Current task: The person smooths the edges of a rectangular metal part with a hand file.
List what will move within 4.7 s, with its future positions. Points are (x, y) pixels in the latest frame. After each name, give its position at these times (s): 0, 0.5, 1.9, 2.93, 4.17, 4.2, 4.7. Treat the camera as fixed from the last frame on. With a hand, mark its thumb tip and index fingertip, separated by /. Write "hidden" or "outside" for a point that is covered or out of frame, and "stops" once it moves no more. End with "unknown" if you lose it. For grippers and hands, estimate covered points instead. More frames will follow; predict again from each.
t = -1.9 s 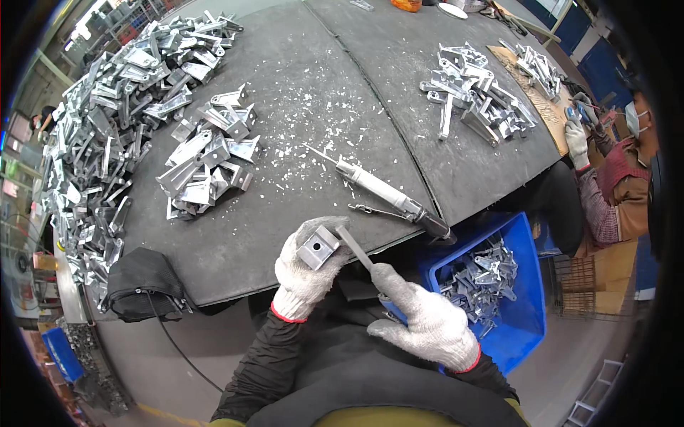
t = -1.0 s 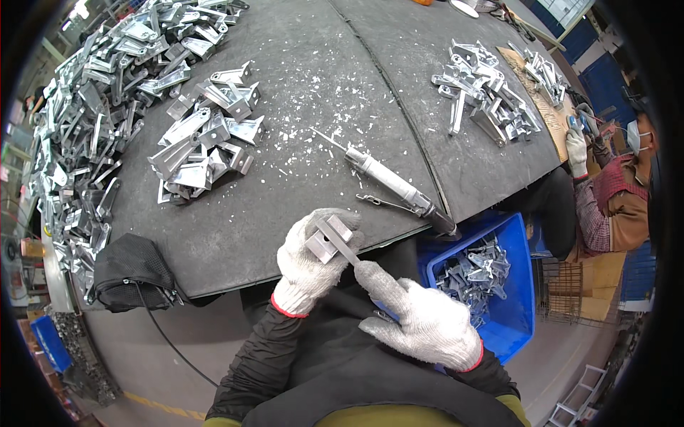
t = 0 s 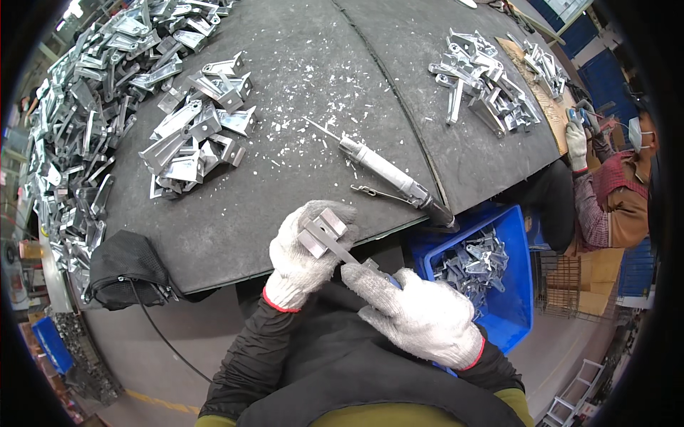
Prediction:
file with blue handle: (362, 270) (356, 291) (388, 249) (389, 287) (376, 285) stops
silver metal bracket: (322, 233) (323, 233) (334, 217) (337, 247) stops
left hand: (356, 232)/(347, 212) (355, 234)/(347, 214) (369, 227)/(354, 181) (356, 235)/(349, 202) (351, 239)/(354, 209) stops
right hand: (371, 317)/(353, 272) (372, 351)/(350, 277) (395, 292)/(373, 253) (386, 345)/(389, 277) (378, 346)/(376, 284) stops

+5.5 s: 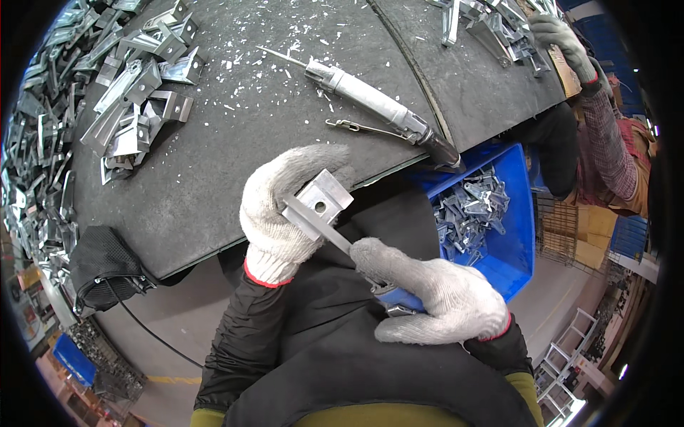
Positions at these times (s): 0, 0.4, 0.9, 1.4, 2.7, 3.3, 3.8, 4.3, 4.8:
file with blue handle: (363, 264) (360, 277) (396, 219) (405, 215) (409, 186) (369, 185) (361, 180) (373, 178) (372, 241)
silver metal bracket: (318, 205) (321, 203) (341, 186) (346, 181) (308, 169) (446, 0) (427, 4) stops
silver metal bracket: (184, 69) (184, 69) (184, 69) (184, 69) (184, 69) (184, 69) (184, 67) (224, 117) (290, 195)
left hand: (332, 196)/(325, 150) (319, 192)/(321, 145) (354, 175)/(345, 138) (359, 168)/(351, 135) (333, 159)/(319, 118) (453, 10)/outside (233, 87)/(219, 94) (323, 213)/(325, 165) (337, 188)/(309, 136)
right hand: (380, 334)/(361, 245) (382, 351)/(355, 256) (405, 278)/(387, 226) (416, 265)/(386, 221) (403, 259)/(400, 179) (369, 238)/(361, 155) (364, 236)/(358, 158) (364, 242)/(371, 160) (371, 305)/(368, 226)

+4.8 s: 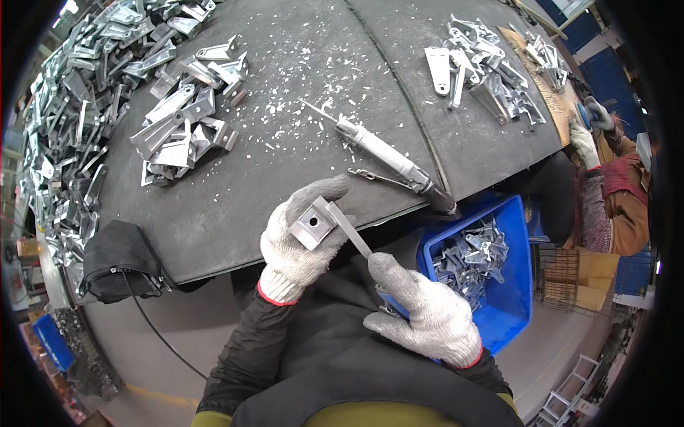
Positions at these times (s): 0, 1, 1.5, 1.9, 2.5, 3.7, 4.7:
file with blue handle: (376, 268) (371, 288) (374, 282) (375, 282) (377, 280) (368, 302) (398, 254)
silver metal bracket: (314, 223) (321, 227) (325, 228) (325, 227) (323, 225) (318, 225) (335, 207)
left hand: (350, 225)/(332, 180) (339, 220)/(329, 188) (347, 227)/(333, 191) (338, 219)/(329, 187) (340, 222)/(330, 186) (331, 223)/(313, 181) (340, 205)/(336, 173)
right hand: (371, 325)/(373, 255) (366, 336)/(365, 281) (372, 330)/(368, 281) (372, 331)/(367, 281) (376, 325)/(365, 287) (374, 350)/(355, 291) (399, 287)/(377, 255)

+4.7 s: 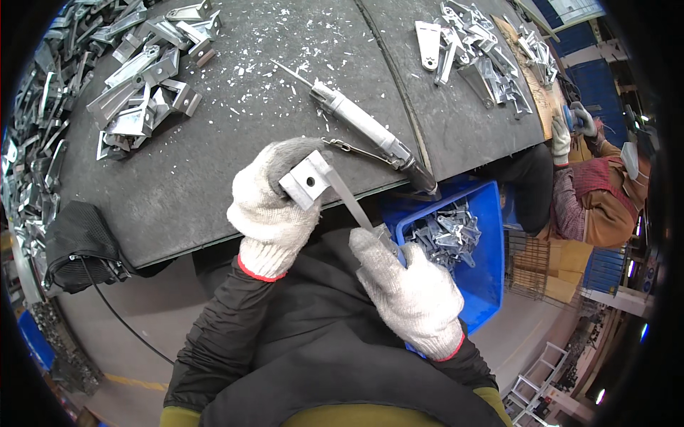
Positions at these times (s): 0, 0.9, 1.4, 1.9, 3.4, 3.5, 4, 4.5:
file with blue handle: (375, 235) (347, 245) (339, 247) (337, 252) (339, 260) (334, 267) (368, 225) (373, 215)
silver metal bracket: (309, 180) (305, 198) (301, 199) (298, 197) (293, 200) (294, 199) (318, 183) (316, 182)
left hand: (314, 178)/(311, 142) (316, 188)/(311, 156) (316, 189)/(307, 155) (315, 200)/(301, 151) (311, 196)/(294, 152) (317, 195)/(299, 149) (329, 176)/(318, 143) (325, 173)/(314, 144)
right hand: (375, 271)/(353, 236) (347, 308)/(337, 238) (341, 309)/(329, 236) (341, 311)/(327, 242) (350, 330)/(325, 251) (348, 336)/(323, 255) (369, 284)/(355, 231) (374, 274)/(356, 222)

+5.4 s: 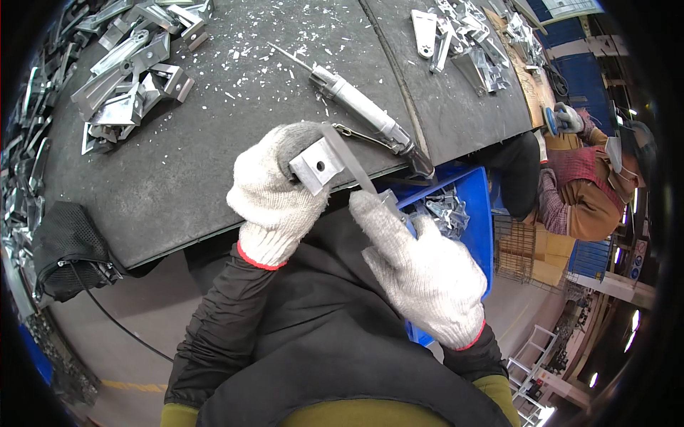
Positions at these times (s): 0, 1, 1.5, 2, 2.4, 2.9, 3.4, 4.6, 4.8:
file with blue handle: (378, 201) (333, 185) (327, 188) (359, 201) (379, 215) (341, 238) (332, 241) (335, 256) (339, 238)
silver metal bracket: (201, 10) (201, 10) (209, 13) (242, 95) (289, 195) (286, 196) (288, 195) stops
left hand: (329, 159)/(318, 126) outside (249, 39)/(226, 40) (272, 227)/(280, 161) (338, 220)/(304, 150) (329, 198)/(317, 170) (329, 202)/(325, 175) (330, 197)/(328, 174) (331, 196)/(327, 171)
right hand: (381, 260)/(362, 206) (343, 247)/(331, 172) (341, 247)/(330, 177) (346, 264)/(361, 184) (360, 293)/(384, 197) (347, 306)/(341, 231) (345, 303)/(331, 242) (350, 327)/(325, 248) (350, 303)/(338, 236)

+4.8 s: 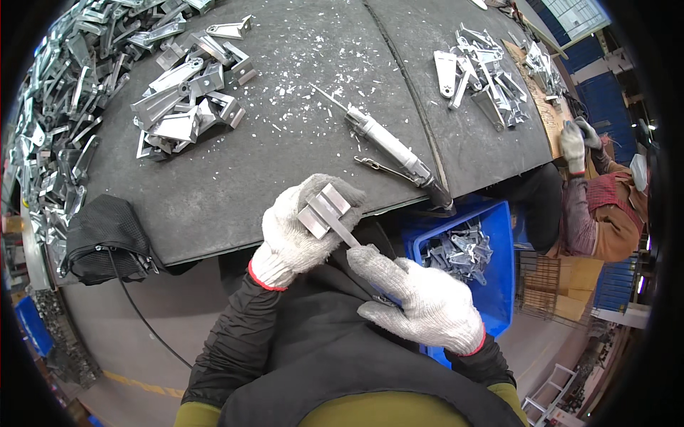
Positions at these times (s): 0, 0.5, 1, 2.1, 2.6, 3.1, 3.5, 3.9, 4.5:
file with blue handle: (362, 256) (385, 238) (405, 242) (375, 259) (374, 258) (371, 262) (374, 255) stops
silver metal bracket: (324, 210) (331, 200) (323, 215) (355, 209) stops
left hand: (358, 219)/(355, 197) (364, 211)/(358, 187) (348, 216)/(337, 187) (356, 208)/(362, 185) (349, 210)/(360, 181) (348, 213)/(360, 179) (344, 207)/(357, 179) (353, 204)/(360, 181) (355, 204)/(358, 182)
right hand: (367, 315)/(362, 255) (390, 287)/(373, 243) (383, 305)/(414, 218) (378, 326)/(378, 260) (373, 321)/(372, 258) (372, 323)/(370, 258) (374, 322)/(371, 257) (374, 322)/(370, 259) (374, 320)/(367, 264)

